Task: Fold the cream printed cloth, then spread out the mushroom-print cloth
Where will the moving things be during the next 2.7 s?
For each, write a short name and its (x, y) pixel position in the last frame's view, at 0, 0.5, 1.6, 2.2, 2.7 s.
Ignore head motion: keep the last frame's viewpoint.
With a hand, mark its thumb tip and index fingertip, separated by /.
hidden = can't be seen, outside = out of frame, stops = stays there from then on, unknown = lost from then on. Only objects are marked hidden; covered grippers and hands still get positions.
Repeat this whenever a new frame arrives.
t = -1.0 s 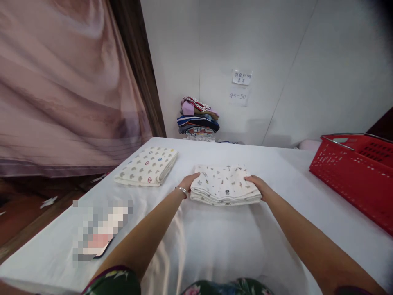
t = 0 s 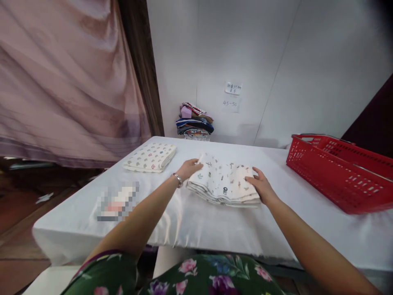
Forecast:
cream cloth with small printed figures: (223, 182) (212, 196) (216, 198) (216, 198) (211, 192)
left hand: (205, 167)/(204, 165) (192, 175)/(189, 175) (192, 196)/(195, 202) (202, 194)/(200, 198) (210, 183)/(206, 187)
right hand: (245, 178)/(251, 169) (235, 205)/(244, 192) (220, 179)/(222, 179) (219, 179)/(220, 178) (215, 183)/(214, 179)

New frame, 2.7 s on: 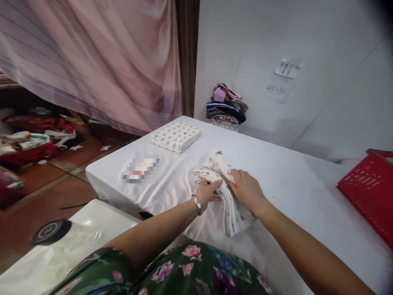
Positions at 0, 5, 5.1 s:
mushroom-print cloth: (177, 136) (217, 151) (221, 169)
left hand: (224, 180)/(220, 183) (217, 163)/(217, 163) (223, 176)/(222, 179)
right hand: (231, 181)/(231, 177) (242, 163)/(229, 164) (242, 165)/(225, 166)

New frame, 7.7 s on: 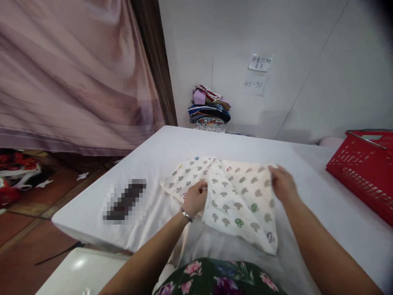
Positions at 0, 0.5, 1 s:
mushroom-print cloth: (226, 197) (229, 199) (241, 204)
left hand: (207, 191)/(210, 188) (138, 183)/(141, 174) (164, 189)/(161, 186)
right hand: (268, 170)/(268, 171) (335, 194)/(326, 199) (329, 203)/(338, 207)

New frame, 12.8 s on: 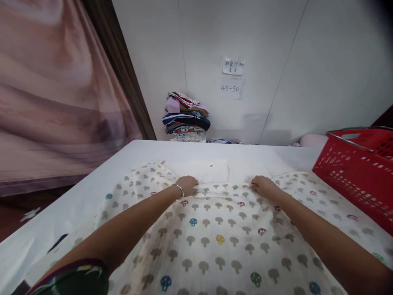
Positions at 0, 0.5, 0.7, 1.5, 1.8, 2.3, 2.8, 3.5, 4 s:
mushroom-print cloth: (218, 234) (221, 211) (220, 212) (220, 215) (220, 211) (220, 211) (219, 210) (219, 208) (203, 213)
left hand: (195, 190)/(197, 187) (200, 154)/(198, 154) (202, 160)/(199, 160) (194, 172)/(189, 175) (200, 160)/(199, 162) (199, 161)/(199, 162) (204, 161)/(202, 162) (203, 156)/(202, 157) (185, 171)/(183, 169)
right hand: (255, 187)/(252, 187) (252, 157)/(252, 158) (251, 160)/(251, 160) (260, 177)/(262, 181) (250, 163)/(249, 164) (250, 162)/(249, 163) (232, 162)/(232, 163) (222, 161)/(222, 158) (225, 166)/(224, 168)

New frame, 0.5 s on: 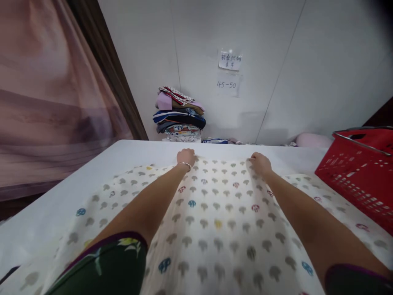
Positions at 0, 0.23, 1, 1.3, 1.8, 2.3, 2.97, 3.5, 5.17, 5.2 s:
mushroom-print cloth: (218, 221) (217, 221) (217, 232) (216, 220) (216, 219) (216, 219) (216, 217) (198, 226) (208, 247) (208, 247)
left hand: (195, 157)/(193, 156) (197, 163)/(193, 163) (186, 180)/(180, 183) (194, 163)/(193, 165) (194, 164)/(193, 164) (199, 164)/(197, 164) (198, 159)/(197, 160) (176, 177)/(175, 174) (105, 224)/(110, 209) (100, 226)/(105, 212)
right hand: (252, 159)/(251, 161) (251, 162)/(250, 163) (263, 184)/(264, 188) (249, 165)/(248, 167) (249, 164)/(248, 165) (230, 164)/(229, 165) (219, 163)/(218, 160) (222, 170)/(221, 171) (167, 238)/(162, 230) (165, 239)/(161, 229)

